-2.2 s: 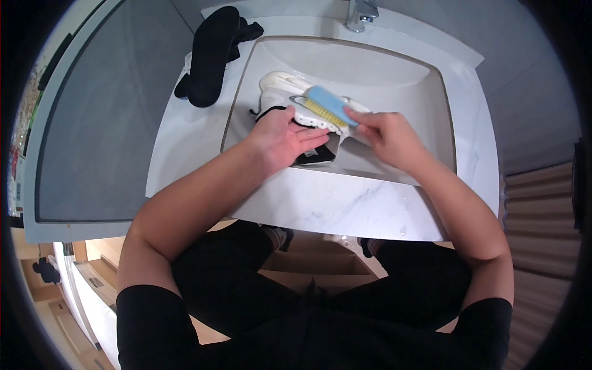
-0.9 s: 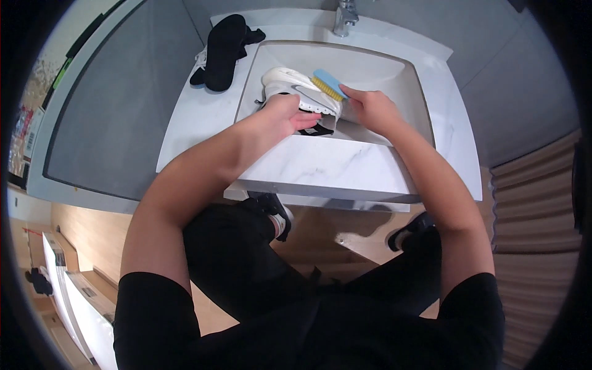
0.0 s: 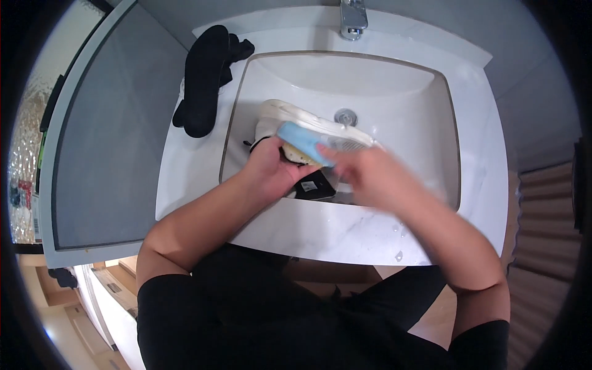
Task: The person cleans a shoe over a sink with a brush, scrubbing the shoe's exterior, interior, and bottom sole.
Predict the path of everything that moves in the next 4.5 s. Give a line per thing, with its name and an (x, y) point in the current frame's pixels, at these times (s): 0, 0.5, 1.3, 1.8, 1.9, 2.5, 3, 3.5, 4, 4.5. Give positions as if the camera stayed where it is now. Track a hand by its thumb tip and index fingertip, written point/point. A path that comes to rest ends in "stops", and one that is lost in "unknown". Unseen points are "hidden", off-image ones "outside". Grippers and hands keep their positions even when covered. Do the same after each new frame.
white sneaker with black collar: (312, 139) (311, 138) (304, 138) (308, 138) (307, 136) (312, 129) (330, 127) stops
blue scrub brush with yellow bristles: (310, 146) (305, 161) (322, 127) (309, 146) (328, 127) (345, 115) (359, 114) (339, 131) (338, 129) (387, 75)
left hand: (284, 131)/(304, 131) (274, 130)/(296, 130) (278, 128)/(299, 127) (278, 129)/(299, 129) (278, 127)/(300, 126) (302, 134)/(313, 137) (305, 143)/(319, 95) (317, 156)/(295, 115) (313, 144)/(294, 123) (307, 118)/(285, 118)
right hand: (351, 166)/(331, 142) (346, 181)/(317, 168) (356, 156)/(336, 135) (353, 172)/(326, 146) (368, 159)/(343, 134) (371, 137)/(355, 118) (384, 136)/(368, 117) (380, 153)/(357, 128) (366, 161)/(342, 134) (409, 108)/(398, 83)

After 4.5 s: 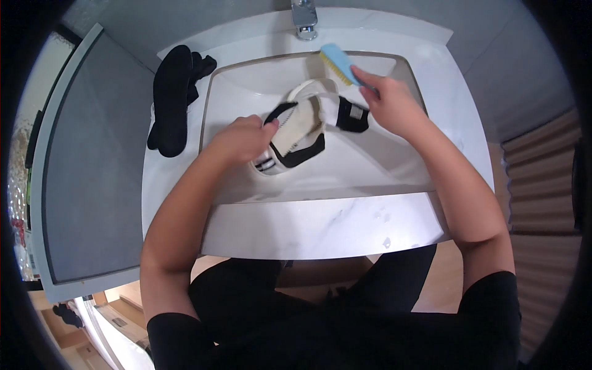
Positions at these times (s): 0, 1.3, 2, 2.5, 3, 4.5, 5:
white sneaker with black collar: (298, 125) (304, 135) (299, 134) (307, 139) (304, 139) (303, 142) (318, 141)
blue scrub brush with yellow bristles: (344, 68) (328, 119) (319, 111) (314, 148) (314, 127) (313, 135) (352, 104)
left hand: (272, 124)/(252, 128) (282, 136)/(293, 119) (284, 135)/(295, 127) (291, 133)/(294, 134) (288, 133)/(300, 128) (286, 138)/(299, 128) (296, 138)/(310, 123)
right hand: (371, 96)/(356, 73) (362, 141)/(343, 131) (346, 131)/(338, 124) (316, 220)/(333, 217) (340, 173)/(357, 167) (343, 187)/(365, 172) (381, 99)/(397, 98)

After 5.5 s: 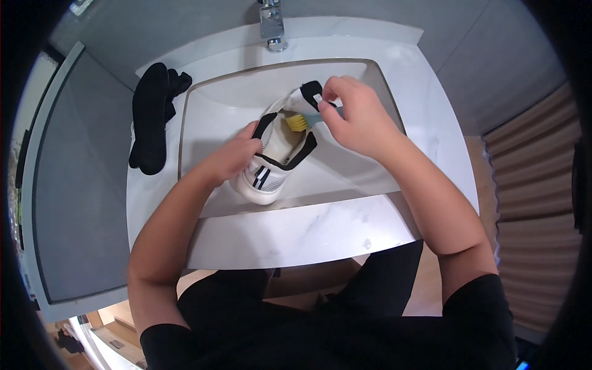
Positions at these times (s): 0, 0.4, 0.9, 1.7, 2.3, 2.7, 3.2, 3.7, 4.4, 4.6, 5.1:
white sneaker with black collar: (278, 146) (297, 148) (284, 150) (283, 148) (294, 141) (284, 144) (282, 143) (306, 127) (291, 138) (292, 122) (239, 127)
blue scrub brush with yellow bristles: (307, 120) (300, 119) (293, 144) (291, 135) (303, 125) (289, 129) (283, 134) (314, 113) (297, 129) (307, 111) (247, 103)
left hand: (261, 141)/(272, 121) (278, 166)/(281, 174) (246, 165)/(256, 112) (277, 174)/(263, 129) (275, 175)/(270, 126) (268, 175)/(260, 132) (264, 174)/(253, 134) (275, 166)/(269, 127) (272, 168)/(265, 126) (259, 137)/(241, 94) (186, 89)/(211, 74)
right hand: (325, 101)/(334, 107) (323, 107)/(323, 113) (326, 141)/(313, 143) (315, 111)/(330, 115) (328, 91)/(338, 86) (304, 98)/(306, 92) (302, 111)/(304, 101) (336, 83)/(344, 81) (318, 112)/(324, 112) (332, 101)/(335, 105) (269, 99)/(284, 126)

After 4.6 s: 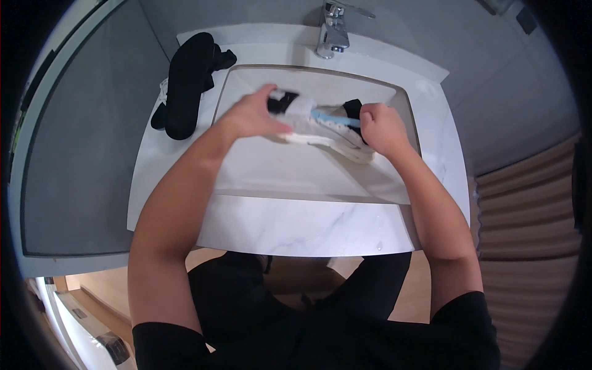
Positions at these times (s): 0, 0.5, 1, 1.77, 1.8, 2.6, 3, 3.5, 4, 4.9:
white sneaker with black collar: (319, 126) (273, 118) (265, 116) (247, 115) (246, 115) (246, 117) (256, 112) (252, 104) (271, 108) (282, 110)
blue scrub brush with yellow bristles: (336, 119) (299, 97) (301, 116) (286, 103) (285, 106) (284, 116) (271, 86) (274, 107) (288, 82) hidden
left hand: (287, 133)/(276, 88) (236, 67)/(258, 60) (213, 58)/(241, 52) (201, 58)/(231, 33) (194, 59)/(225, 34) (194, 64)/(230, 35) (210, 51)/(255, 25) (204, 41)/(257, 22) (226, 52)/(256, 44) (250, 53)/(283, 61)
right hand: (361, 116)/(361, 120) (319, 99)/(327, 126) (306, 119)/(316, 136) (312, 131)/(323, 146) (310, 135)/(322, 153) (315, 141)/(324, 159) (287, 116)/(293, 130) (293, 127)/(309, 151) (300, 107)/(307, 117) (306, 122)/(303, 109)

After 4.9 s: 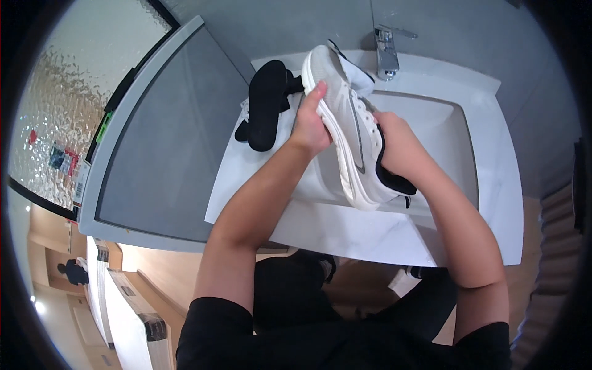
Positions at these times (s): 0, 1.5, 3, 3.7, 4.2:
white sneaker with black collar: (350, 128) (340, 123) (336, 110) (362, 113) (350, 114)
left hand: (318, 79)/(348, 84) (299, 73)/(334, 78) (298, 68)/(329, 68) (324, 70)/(331, 58) (317, 73)/(329, 67)
right hand: (369, 139)/(367, 127) (364, 139)/(378, 155) (368, 129)/(377, 149) (377, 115)/(380, 119) (370, 122)/(377, 133)

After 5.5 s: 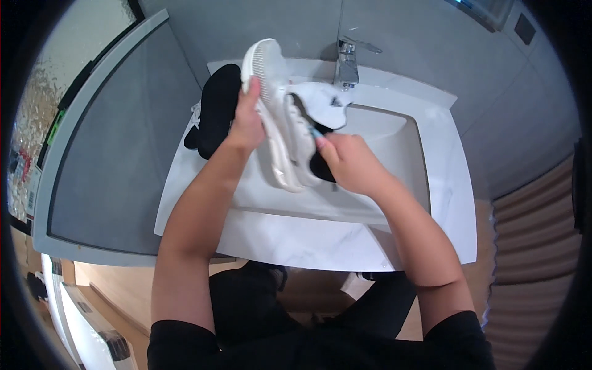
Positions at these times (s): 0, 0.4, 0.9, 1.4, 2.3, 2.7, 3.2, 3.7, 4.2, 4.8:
white sneaker with black collar: (287, 118) (294, 130) (273, 123) (300, 128) (300, 132) (304, 133) (288, 133) (305, 137) (325, 134) (312, 161)
blue scrub brush with yellow bristles: (315, 133) (312, 140) (308, 149) (324, 127) hidden hidden (306, 145) (325, 133) (330, 143) (328, 158)
left hand: (259, 81)/(277, 76) (267, 87)/(291, 84) (240, 80)/(272, 80) (257, 81)/(285, 79) (263, 87)/(297, 93) (275, 95)/(292, 87) (243, 86)/(281, 84) (274, 94)/(298, 89) (299, 113)/(285, 73) (308, 157)/(318, 127)
right hand: (319, 140)/(326, 152) (319, 138)/(327, 152) (316, 158)/(329, 169) (323, 145)/(335, 154) (319, 128)/(311, 158) (318, 144)/(317, 140) (319, 163)/(333, 176) (331, 130)/(332, 168) (336, 140)/(348, 167) (334, 171)/(344, 182)

